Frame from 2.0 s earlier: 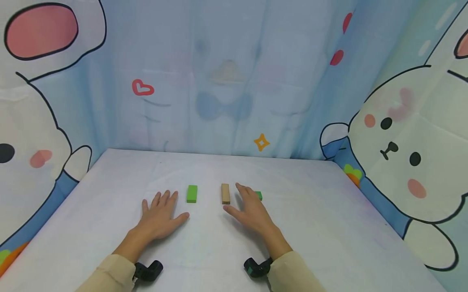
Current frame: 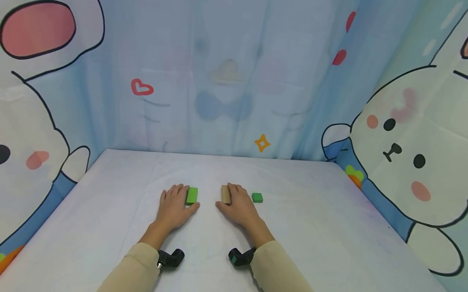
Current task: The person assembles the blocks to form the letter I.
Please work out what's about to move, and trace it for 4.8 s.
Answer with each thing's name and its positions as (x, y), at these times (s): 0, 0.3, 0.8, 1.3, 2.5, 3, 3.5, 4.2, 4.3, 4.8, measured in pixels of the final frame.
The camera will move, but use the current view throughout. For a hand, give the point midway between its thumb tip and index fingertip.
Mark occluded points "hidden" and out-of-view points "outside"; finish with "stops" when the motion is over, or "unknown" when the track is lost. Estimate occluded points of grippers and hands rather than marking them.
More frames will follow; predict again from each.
light green rectangular block: (192, 195) (192, 196) (192, 199) (194, 201) (201, 213) (207, 221) (212, 230) (212, 236) stops
left hand: (207, 193) (208, 193) (208, 196) (209, 199) (217, 210) (223, 218) (227, 227) (229, 234) stops

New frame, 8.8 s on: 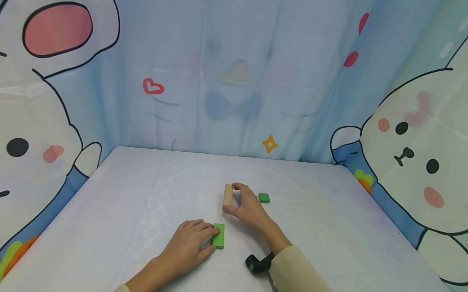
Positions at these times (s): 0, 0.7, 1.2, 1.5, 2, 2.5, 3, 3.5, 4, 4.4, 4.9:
natural wood rectangular block: (228, 195) (224, 200) (222, 205) (222, 207) (222, 209) stops
right hand: (242, 194) (237, 198) (236, 202) (236, 204) (235, 206) (236, 205) (236, 206) (235, 207) (235, 208) (235, 207) (237, 203)

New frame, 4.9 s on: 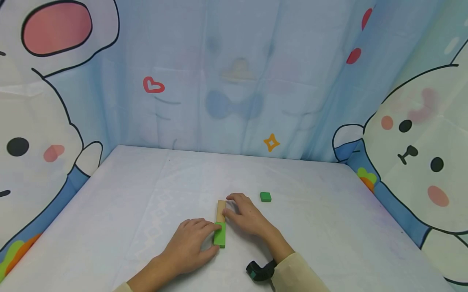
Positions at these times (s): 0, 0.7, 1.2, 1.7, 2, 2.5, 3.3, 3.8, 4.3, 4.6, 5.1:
small dark green square block: (265, 196) (265, 196) (265, 196) (265, 196) (265, 196) (264, 197) (259, 196) (252, 195) (248, 194) (245, 192) (239, 190)
left hand: (233, 233) (231, 223) stops
right hand: (238, 202) (252, 197) (272, 193) (281, 194) (281, 194) (281, 196) (275, 195) (269, 193) (264, 192) (261, 191) (256, 189)

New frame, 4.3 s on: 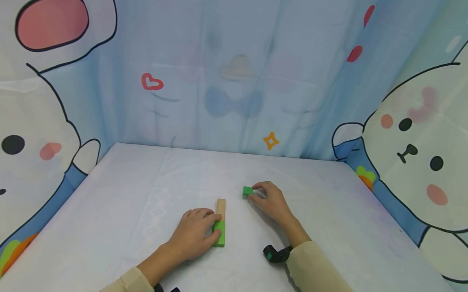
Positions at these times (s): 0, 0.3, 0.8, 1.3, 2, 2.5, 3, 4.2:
small dark green square block: (248, 192) (245, 191) (239, 189) (234, 188) (227, 187) (224, 187) (222, 187) hidden
right hand: (264, 190) (261, 189) (256, 188) (250, 187) (243, 186) (240, 186) (239, 186) unknown

